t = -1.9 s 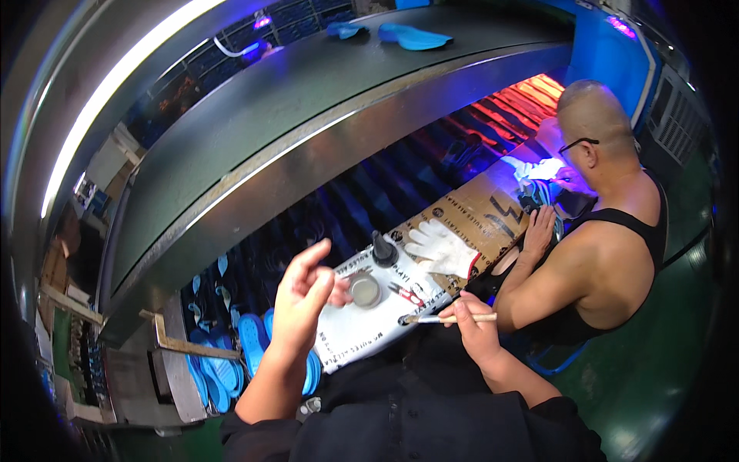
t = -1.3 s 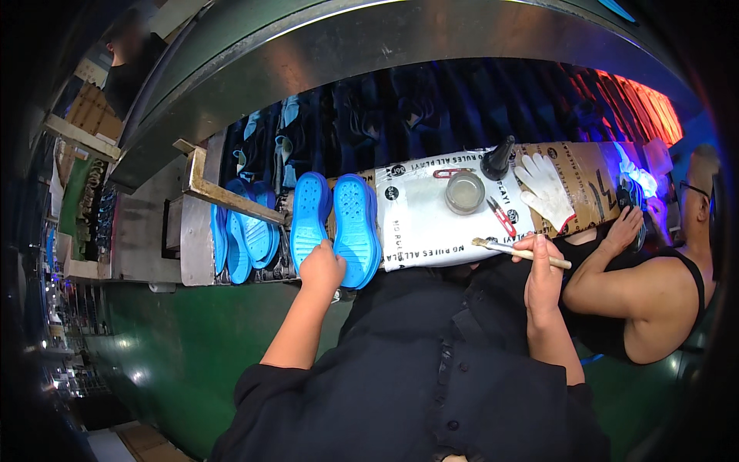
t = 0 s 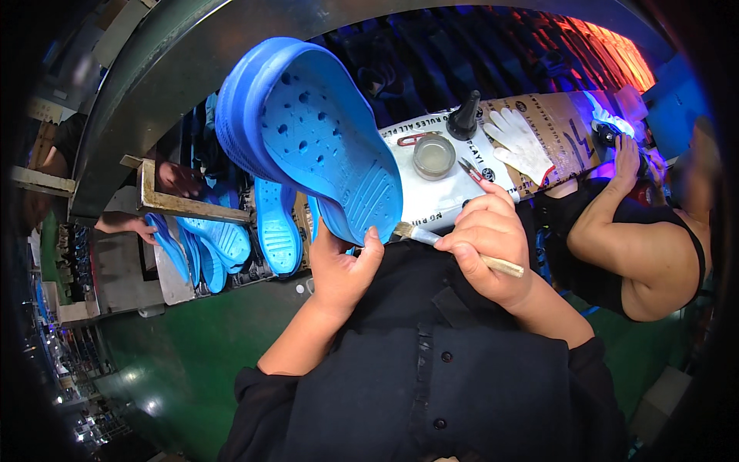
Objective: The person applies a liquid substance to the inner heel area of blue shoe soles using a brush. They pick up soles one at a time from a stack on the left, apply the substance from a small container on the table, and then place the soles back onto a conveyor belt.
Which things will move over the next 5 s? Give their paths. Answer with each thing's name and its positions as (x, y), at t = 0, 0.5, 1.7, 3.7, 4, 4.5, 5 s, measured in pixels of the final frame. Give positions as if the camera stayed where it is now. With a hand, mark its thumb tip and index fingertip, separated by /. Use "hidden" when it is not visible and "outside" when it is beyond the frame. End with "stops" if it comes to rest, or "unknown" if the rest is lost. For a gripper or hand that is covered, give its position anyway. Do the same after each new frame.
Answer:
wooden-handled brush: (460, 248) (467, 242) (460, 248) (531, 217) (501, 215) (508, 222) (494, 219)
blue shoe sole: (318, 144) (321, 150) (282, 162) hidden hidden hidden hidden
blue shoe sole: (277, 226) (277, 226) (277, 226) (277, 226) (277, 226) (277, 226) (253, 222)
left hand: (375, 233)/(354, 204) (375, 236)/(357, 215) (365, 227)/(346, 207) (320, 134)/(311, 117) (261, 251)/(239, 237) (268, 247)/(253, 243) (281, 237)/(256, 223)
right hand: (454, 251)/(450, 249) (457, 242)/(455, 239) (453, 240)/(448, 246) (534, 201)/(521, 214) (503, 199)/(490, 211) (513, 204)/(499, 219) (503, 200)/(492, 218)

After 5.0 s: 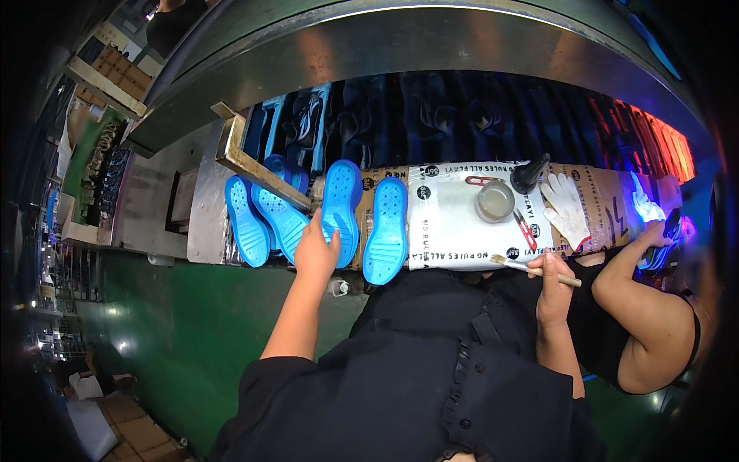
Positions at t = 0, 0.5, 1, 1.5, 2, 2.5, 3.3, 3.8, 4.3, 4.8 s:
wooden-handled brush: (536, 270) (538, 270) (540, 264) (510, 277) (510, 275) (503, 276) (500, 283) (504, 281) (515, 275) (522, 272)
blue shoe sole: (341, 211) (346, 218) (370, 198) (416, 163) (417, 164) (413, 162) (377, 166) (363, 171) (376, 162) (394, 152)
left hand: (336, 233)/(316, 213) (331, 236)/(319, 229) (377, 236)/(376, 231) (430, 246)/(421, 224) (430, 252)/(422, 230) (430, 253)/(423, 229) (429, 248)/(422, 226) (427, 246)/(417, 224) (427, 241)/(412, 215) (428, 248)/(417, 222)
right hand: (548, 256)/(533, 269) (550, 256)/(534, 268) (556, 250)/(536, 260) (510, 274)/(502, 275) (512, 265)/(502, 271) (501, 272)/(495, 275) (500, 280)/(492, 280) (505, 274)/(494, 275) (527, 260)/(507, 273) (522, 258)/(513, 268)

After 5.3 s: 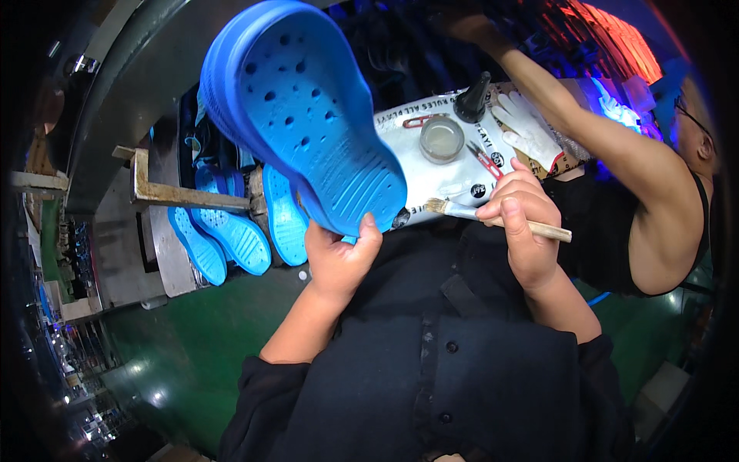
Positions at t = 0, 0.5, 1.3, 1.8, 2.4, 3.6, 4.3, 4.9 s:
wooden-handled brush: (498, 221) (548, 216) (533, 201) (535, 193) (465, 140) (478, 215) (469, 215) (474, 218)
blue shoe sole: (306, 121) (586, 62) hidden hidden hidden hidden hidden hidden
blue shoe sole: hidden hidden (334, 206) (331, 208) (331, 213) (316, 126) (310, 135) (300, 150)
left hand: (370, 220)/(350, 192) (484, 213)/(466, 136) (318, 212)/(305, 195) (312, 230)/(302, 224) (323, 246)/(311, 236) (381, 203)/(360, 177) (375, 213)/(356, 193) (373, 216)/(354, 190)
right hand: (499, 202)/(487, 219) (549, 193)/(530, 210) (542, 185)/(522, 198) (548, 174)/(523, 186) (455, 133)/(458, 139) (476, 206)/(467, 212) (465, 201)/(459, 212) (464, 211)/(463, 216)

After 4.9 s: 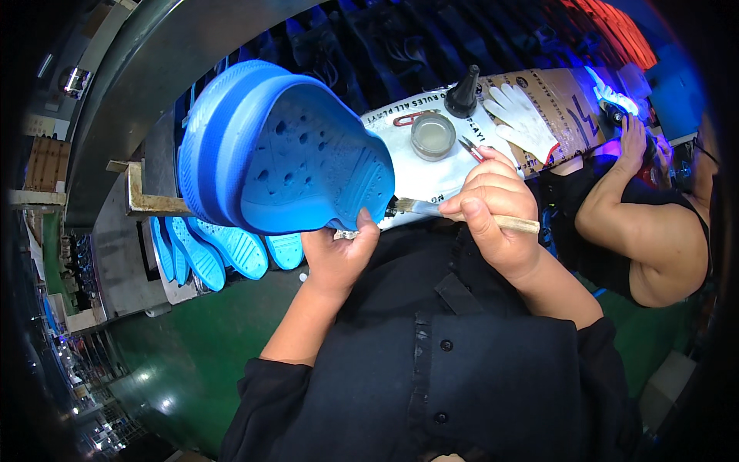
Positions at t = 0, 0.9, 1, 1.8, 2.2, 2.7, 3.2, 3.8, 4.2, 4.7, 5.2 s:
wooden-handled brush: (466, 215) (475, 205) (470, 209) (526, 188) (546, 193) (538, 188) (507, 189) (499, 195) (512, 190) (492, 227) (489, 226)
blue shoe sole: (289, 152) (306, 115) (319, 116) (301, 130) outside hidden hidden hidden hidden hidden hidden
blue shoe sole: (284, 246) (284, 246) (284, 246) (284, 246) (284, 246) (284, 246) (284, 246) (257, 212) (309, 168) (335, 126) (331, 131)
left hand: (366, 216)/(344, 190) (367, 206)/(346, 179) (371, 208)/(351, 178) (347, 231)/(327, 175) outside (309, 87)/(307, 71) (257, 285)/(267, 292) (289, 238)/(294, 244) (349, 225)/(342, 209) (381, 210)/(367, 192) (383, 217)/(369, 199)
right hand: (455, 208)/(454, 213) (471, 181)/(465, 205) (460, 187)/(459, 209) (536, 162)/(514, 187) (556, 168)/(535, 189) (546, 167)/(526, 184) (524, 161)/(504, 184) (513, 168)/(494, 188) (530, 162)/(502, 186) (487, 213)/(481, 223) (480, 209)/(477, 222)

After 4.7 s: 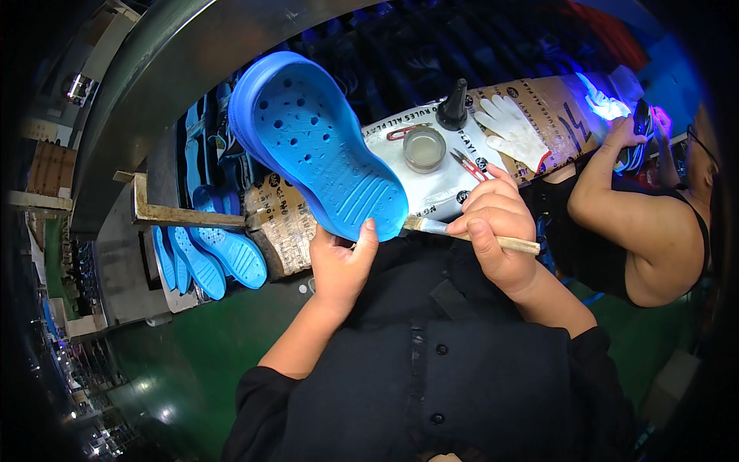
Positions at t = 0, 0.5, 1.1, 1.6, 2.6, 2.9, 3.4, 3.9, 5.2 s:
wooden-handled brush: (472, 234) (470, 234) (461, 240) (462, 237) (457, 230) (485, 222) (533, 214) (534, 210) (480, 209)
blue shoe sole: (318, 148) (317, 149) (314, 157) (303, 160) (295, 147) (279, 150) (520, 11) hidden hidden
left hand: (370, 222)/(357, 205) (372, 228)/(358, 212) (370, 228)/(362, 219) (369, 227)/(360, 213) (367, 225)/(354, 216) (360, 223)/(341, 207) (558, 34)/(523, 25) (425, 171)/(420, 146) (253, 268)/(259, 267)
right hand: (466, 221)/(463, 232) (461, 218)/(459, 231) (447, 233)/(451, 235) (451, 230)/(453, 234) (454, 211)/(452, 228) (488, 203)/(479, 220) (539, 196)/(523, 211) (543, 191)/(529, 206) (507, 184)/(490, 204)

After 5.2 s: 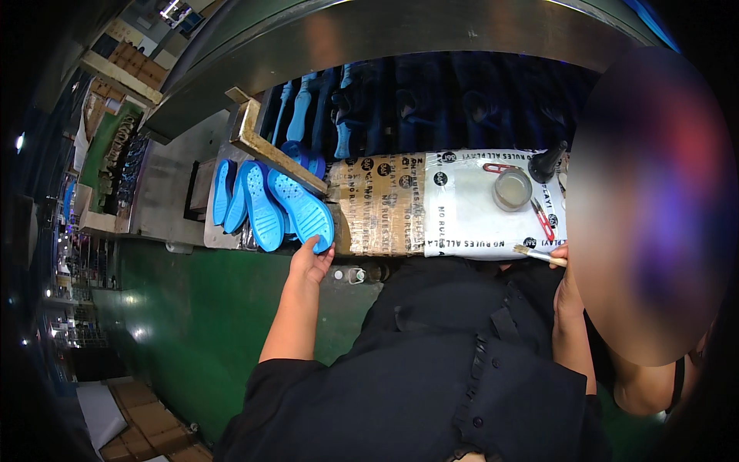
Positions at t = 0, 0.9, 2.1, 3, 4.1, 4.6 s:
wooden-handled brush: (547, 258) (552, 265) (554, 264) (551, 262) (555, 267) (568, 224)
stack of blue shoe soles: (303, 209) (287, 202) (372, 209) (392, 196) stops
stack of blue shoe soles: (262, 208) (262, 208) (262, 208) (261, 205) (339, 201) (337, 194)
left hand: (314, 233)/(318, 235) (276, 221)/(288, 230) (347, 259)/(350, 246) (261, 229)/(262, 230) (323, 227)/(310, 222) (380, 234)/(369, 227)
right hand: (576, 244)/(557, 257) (555, 247)/(539, 256) (560, 245)/(541, 255) (568, 243)/(552, 256) (571, 249)/(548, 260) (577, 209)/(560, 217)

